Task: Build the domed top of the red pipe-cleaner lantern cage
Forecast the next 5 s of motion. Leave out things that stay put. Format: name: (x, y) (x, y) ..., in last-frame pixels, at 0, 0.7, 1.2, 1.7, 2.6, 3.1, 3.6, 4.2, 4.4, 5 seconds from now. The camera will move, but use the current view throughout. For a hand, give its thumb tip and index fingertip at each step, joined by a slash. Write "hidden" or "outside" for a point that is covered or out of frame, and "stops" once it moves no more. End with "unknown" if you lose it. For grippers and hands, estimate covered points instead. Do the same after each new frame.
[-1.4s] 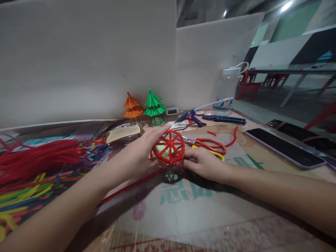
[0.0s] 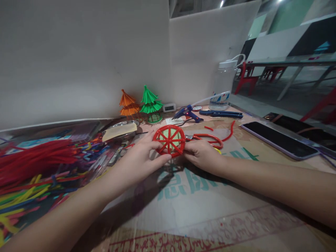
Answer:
scissors with red and yellow handles: (204, 141) (204, 141) (204, 141) (204, 141) (197, 142) (195, 141) (201, 138) (211, 131) (210, 132) (198, 145)
bent red pipe cleaner: (230, 135) (230, 135) (230, 135) (230, 135) (230, 135) (228, 127) (228, 124) (227, 120) (225, 121) (242, 134)
left hand: (171, 153)/(170, 158) (162, 145)/(163, 139) (161, 153)/(170, 153) (168, 153)/(165, 127) (172, 154)/(166, 134) (168, 153)/(165, 135) (170, 158)/(166, 135) (168, 157)/(165, 132) (164, 159)/(167, 140) (171, 162)/(169, 142)
right hand: (182, 153)/(177, 156) (183, 150)/(178, 155) (182, 153)/(175, 158) (182, 149)/(175, 154) (198, 146)/(193, 140) (196, 144)/(190, 138) unknown

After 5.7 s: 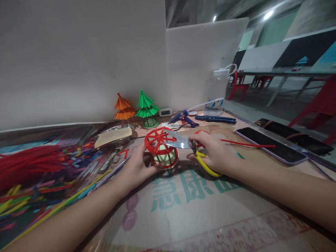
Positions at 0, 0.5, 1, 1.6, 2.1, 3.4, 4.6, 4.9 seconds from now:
red pipe-cleaner lantern cage: (162, 148) (162, 148) (161, 148) (161, 148) (161, 148) (166, 156) (162, 148) (163, 149)
bent red pipe cleaner: (244, 144) (248, 147) (250, 147) (252, 150) (252, 153) (256, 151) (258, 159) (250, 156)
left hand: (165, 163)/(160, 142) (165, 163)/(161, 143) (163, 162)/(158, 143) (163, 162)/(159, 144) (159, 156)/(155, 139) (164, 163)/(161, 154) (157, 152)/(152, 139) (157, 155)/(155, 138)
right hand: (186, 155)/(187, 142) (186, 156)/(187, 142) (186, 155)/(187, 140) (186, 157)/(187, 142) (186, 153)/(187, 138) (186, 152)/(186, 137) (186, 149)/(186, 134) (186, 153)/(185, 138)

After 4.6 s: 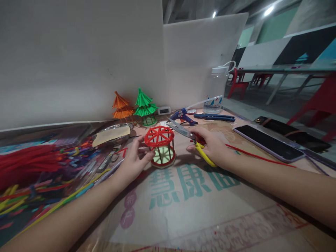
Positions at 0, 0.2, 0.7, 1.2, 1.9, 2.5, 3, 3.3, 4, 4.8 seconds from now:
bent red pipe cleaner: (255, 155) (246, 153) (247, 153) (254, 156) (255, 157) (246, 154) (246, 154) (244, 153) stops
left hand: (155, 151)/(151, 137) (156, 154)/(153, 136) (157, 154)/(152, 135) (159, 158)/(153, 136) (160, 159)/(154, 137) (159, 157)/(153, 138) (154, 149)/(150, 139) (154, 149)/(152, 137) (158, 156)/(155, 139) (155, 153)/(156, 145)
right hand: (184, 147)/(185, 132) (184, 152)/(184, 136) (184, 153)/(184, 137) (184, 153)/(184, 138) (185, 151)/(185, 139) (185, 151)/(183, 135) stops

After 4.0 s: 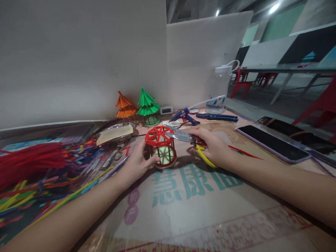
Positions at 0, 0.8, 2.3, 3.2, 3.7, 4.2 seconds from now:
scissors with red and yellow handles: (194, 142) (194, 142) (192, 143) (203, 135) (228, 106) (237, 100)
bent red pipe cleaner: (246, 153) (246, 153) (248, 154) (271, 156) (234, 153) (223, 147)
left hand: (160, 155)/(158, 138) (158, 152)/(158, 144) stops
right hand: (186, 150)/(185, 135) (186, 150)/(185, 135) (187, 151)/(186, 138) (191, 141)/(191, 130) (230, 106)/(207, 107) (259, 88)/(209, 97)

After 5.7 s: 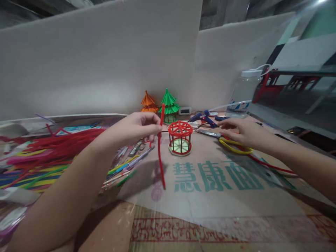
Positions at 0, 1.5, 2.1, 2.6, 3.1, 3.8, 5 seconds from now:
scissors with red and yellow handles: (225, 140) (226, 139) (211, 152) stops
straight red pipe cleaner: (160, 147) (171, 133) (170, 129) (170, 131) (170, 134) (172, 135) (156, 153)
bent red pipe cleaner: (265, 165) (265, 165) (265, 165) (265, 165) (265, 165) (278, 171) (254, 101)
left hand: (163, 131)/(159, 131) (178, 115)/(169, 119) (177, 115)/(168, 119) (180, 119)/(168, 121) (177, 118)/(168, 122) (177, 117)/(168, 121) unknown
right hand: (220, 132)/(217, 128) (227, 140)/(223, 132) (216, 138)/(219, 140) (231, 152)/(234, 153) (242, 163)/(239, 161) (247, 165)/(241, 166) (224, 104)/(233, 103)

